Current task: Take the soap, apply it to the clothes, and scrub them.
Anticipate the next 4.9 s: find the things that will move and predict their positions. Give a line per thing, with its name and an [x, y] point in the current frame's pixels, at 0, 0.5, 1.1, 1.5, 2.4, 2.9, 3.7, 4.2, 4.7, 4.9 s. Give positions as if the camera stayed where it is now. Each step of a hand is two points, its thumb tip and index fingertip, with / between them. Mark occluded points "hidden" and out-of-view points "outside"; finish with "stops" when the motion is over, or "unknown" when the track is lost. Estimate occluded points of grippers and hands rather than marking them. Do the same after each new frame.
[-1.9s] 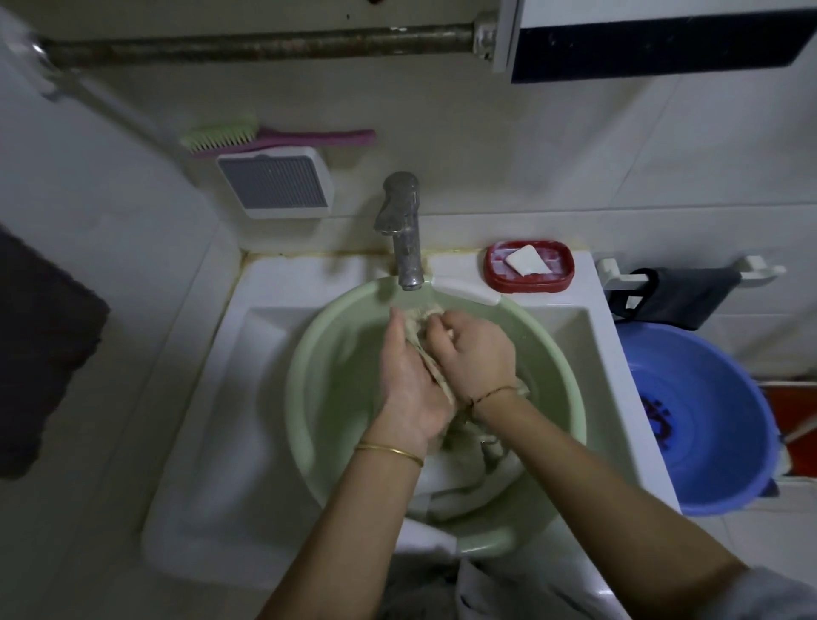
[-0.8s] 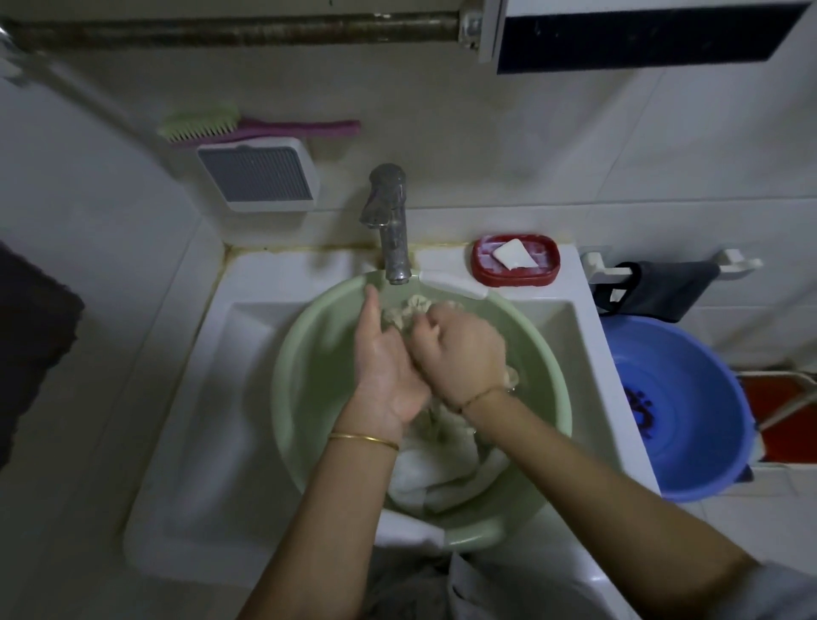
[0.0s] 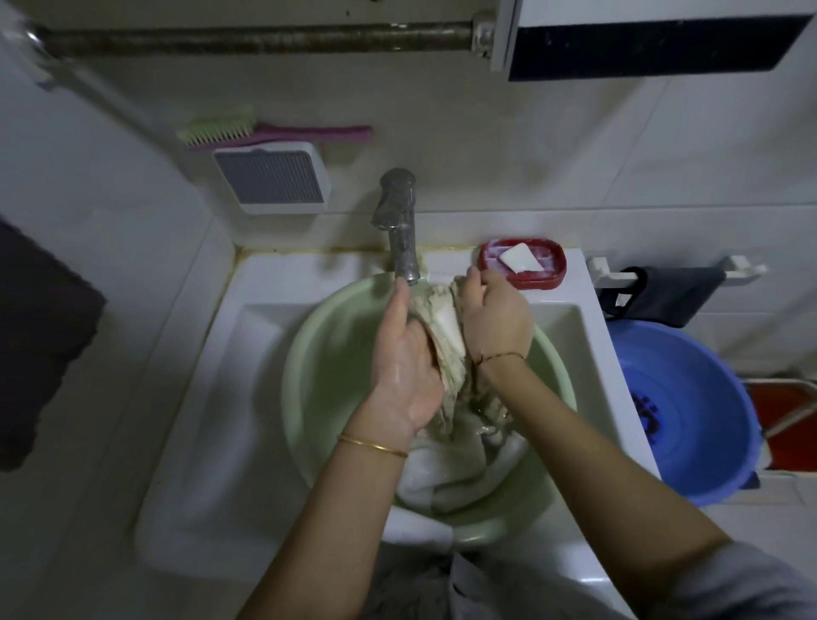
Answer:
beige garment with green pattern: [453, 364] [437, 353] [460, 325] [444, 272] [454, 318] [456, 351] [443, 369] [460, 378] [459, 379] [454, 393]
thin white soap piece: [446, 325] [430, 294] [408, 252] [392, 221] [390, 259] [427, 309] [434, 329] [438, 344] stops
left hand: [407, 276]/[466, 290] [406, 276]/[456, 289] [466, 280]/[446, 251] [442, 207]/[415, 182] [433, 240]/[410, 219] [419, 299]/[421, 281] [391, 286]/[445, 294] [405, 289]/[460, 293] [411, 291]/[462, 296] [401, 285]/[449, 295]
right hand: [470, 266]/[473, 302] [441, 284]/[450, 321] [480, 221]/[433, 255] [460, 341]/[453, 270] [477, 353]/[474, 333] [499, 337]/[516, 348] [416, 323]/[435, 344] [456, 283]/[467, 311] [447, 277]/[454, 303] [411, 316]/[426, 337]

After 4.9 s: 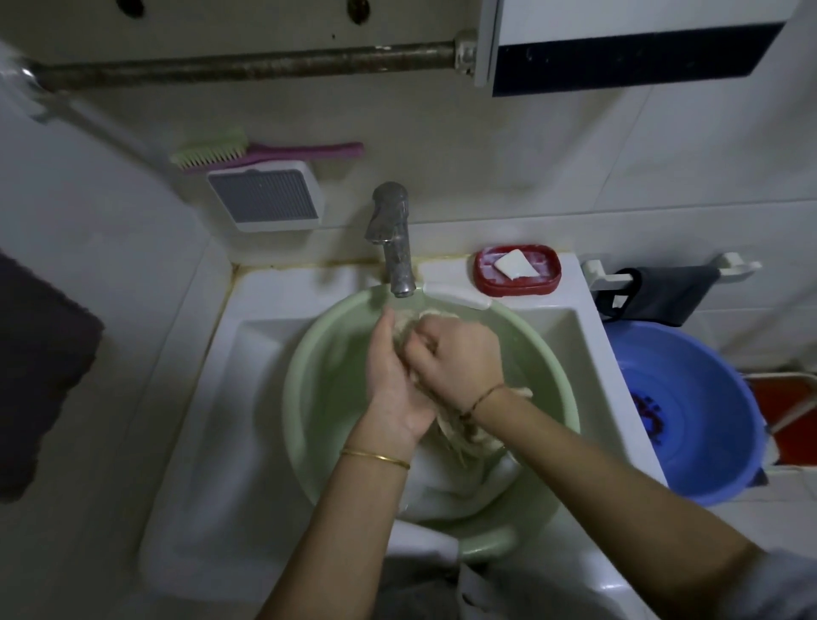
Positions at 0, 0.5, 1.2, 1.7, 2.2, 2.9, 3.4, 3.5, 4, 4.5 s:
beige garment with green pattern: [453, 403] [458, 399] [453, 403] [462, 395] [464, 392] [453, 407] [458, 397] [453, 398] [450, 400] [455, 382]
thin white soap piece: [433, 352] [432, 354] [435, 353] [436, 352] [441, 349] [435, 349] [430, 349] [430, 348] [430, 340] [431, 333]
left hand: [396, 298]/[444, 305] [402, 301]/[453, 304] [405, 305]/[452, 310] [410, 300]/[465, 308] [412, 303]/[463, 309] [404, 301]/[452, 309] [411, 305]/[460, 306] [410, 304]/[454, 306] [407, 303]/[449, 310] [416, 318]/[432, 313]
right hand: [407, 328]/[423, 348] [442, 301]/[453, 328] [430, 316]/[443, 341] [452, 294]/[462, 323] [454, 286]/[463, 314] [419, 327]/[435, 348] [444, 292]/[457, 321] [423, 317]/[440, 339] [426, 313]/[443, 337] [480, 322]/[482, 328]

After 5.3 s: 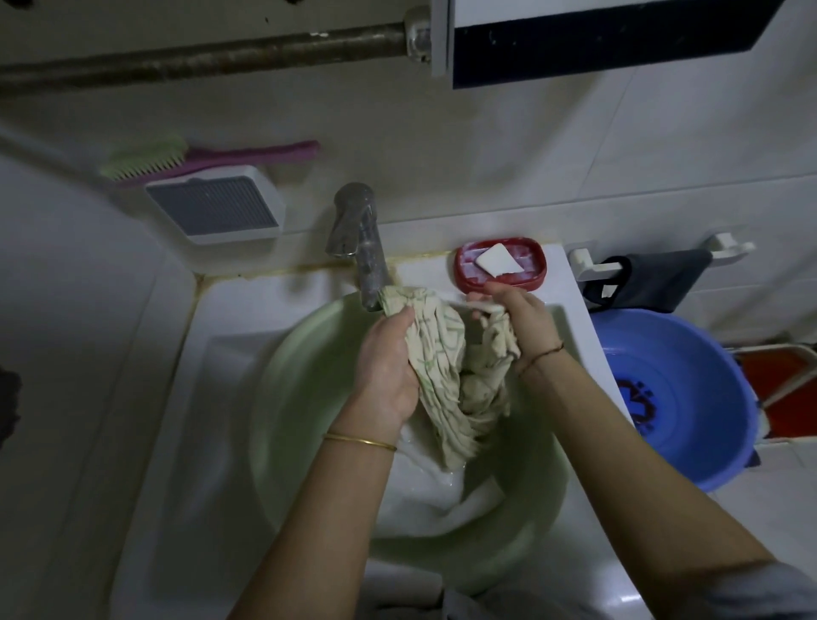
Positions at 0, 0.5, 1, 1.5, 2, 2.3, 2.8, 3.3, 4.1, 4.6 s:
beige garment with green pattern: [453, 371] [453, 354] [454, 358] [423, 366] [408, 411] [419, 411] [434, 410] [449, 409] [458, 444] [457, 395]
thin white soap piece: [462, 286] [486, 259] [477, 275] stops
left hand: [414, 313]/[432, 312] [420, 304]/[442, 300] [424, 303]/[440, 301] [377, 303]/[390, 293] [350, 321]/[380, 337] [384, 329]/[419, 347] [406, 335]/[444, 348] [367, 355]/[367, 351] [388, 354]/[417, 355] [412, 308]/[449, 327]
right hand: [492, 291]/[482, 290] [488, 258]/[510, 244] [509, 286]/[518, 268] [439, 362]/[433, 364] [365, 410]/[378, 381] [374, 321]/[401, 358] [410, 311]/[426, 341] [443, 336]/[448, 323] [373, 365]/[406, 390] [424, 278]/[435, 317]

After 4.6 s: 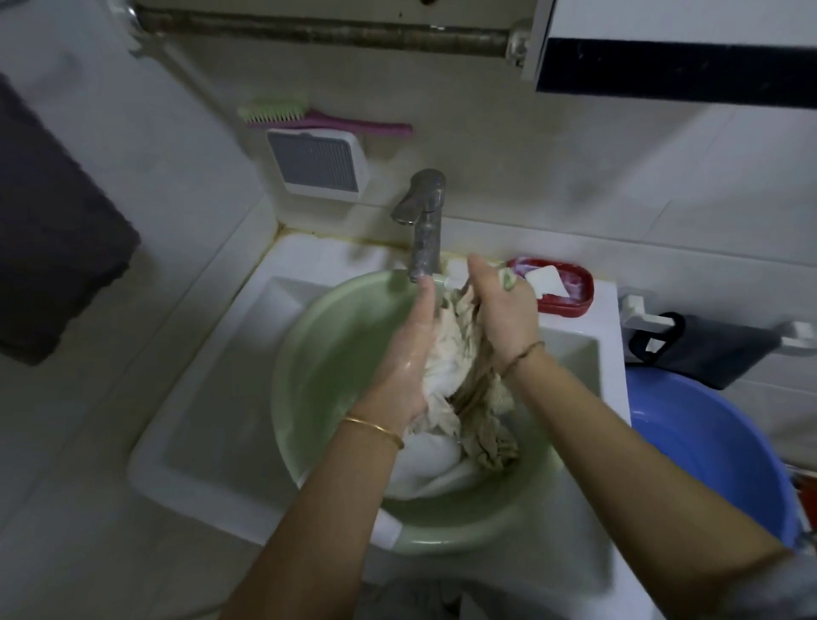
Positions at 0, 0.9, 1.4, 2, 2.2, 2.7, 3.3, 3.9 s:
beige garment with green pattern: [466, 371] [433, 339] [446, 362] [456, 383] [456, 393] [474, 357] [442, 386] [453, 387]
left hand: [448, 278]/[477, 311] [382, 198]/[383, 199] [423, 293]/[457, 305] [441, 311]/[464, 325] [448, 310]/[471, 321] [480, 303]/[488, 311] [423, 289]/[473, 317] [461, 301]/[482, 330]
right hand: [468, 257]/[467, 293] [460, 369]/[457, 344] [479, 295]/[482, 274] [444, 285]/[457, 309] [444, 292]/[458, 322] [472, 276]/[452, 285] [412, 346]/[435, 345] [458, 306]/[469, 307]

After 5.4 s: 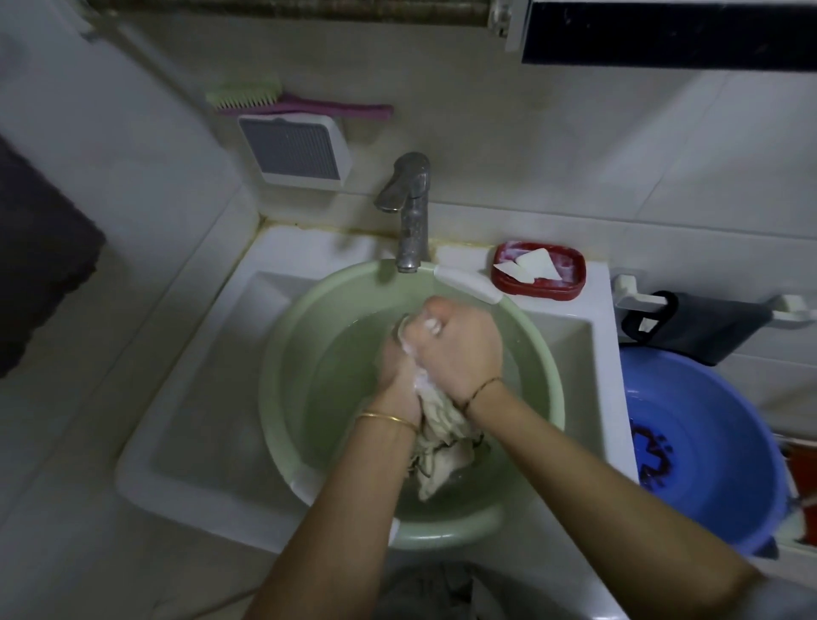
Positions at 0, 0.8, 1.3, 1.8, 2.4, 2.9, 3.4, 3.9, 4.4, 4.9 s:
beige garment with green pattern: [439, 409] [444, 372] [436, 414] [445, 389] [449, 365] [439, 414] [448, 399] [449, 380] [443, 375] [437, 417]
left hand: [415, 322]/[441, 328] [414, 345]/[383, 350] [420, 313]/[442, 314] [443, 281]/[462, 298] [414, 310]/[404, 332] [427, 305]/[443, 318] [436, 298]/[456, 312] [444, 359]/[434, 319] [397, 304]/[427, 318] [424, 323]/[453, 320]
right hand: [408, 315]/[416, 326] [472, 287]/[497, 289] [412, 298]/[413, 308] [439, 283]/[440, 299] [506, 260]/[505, 265] [417, 286]/[424, 311] [443, 292]/[446, 301] [448, 319]/[449, 306] [485, 281]/[495, 293] [397, 325]/[407, 342]

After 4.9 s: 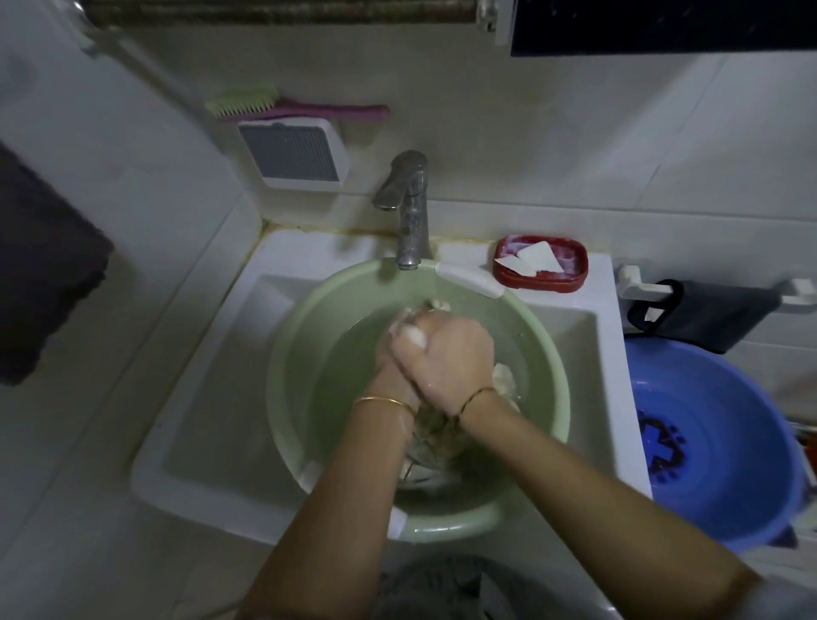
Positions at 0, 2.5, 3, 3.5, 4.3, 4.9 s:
beige garment with green pattern: [440, 412] [440, 418] [442, 397] [444, 376] [446, 402] [447, 382]
right hand: [398, 321]/[409, 338] [383, 307]/[407, 335] unknown

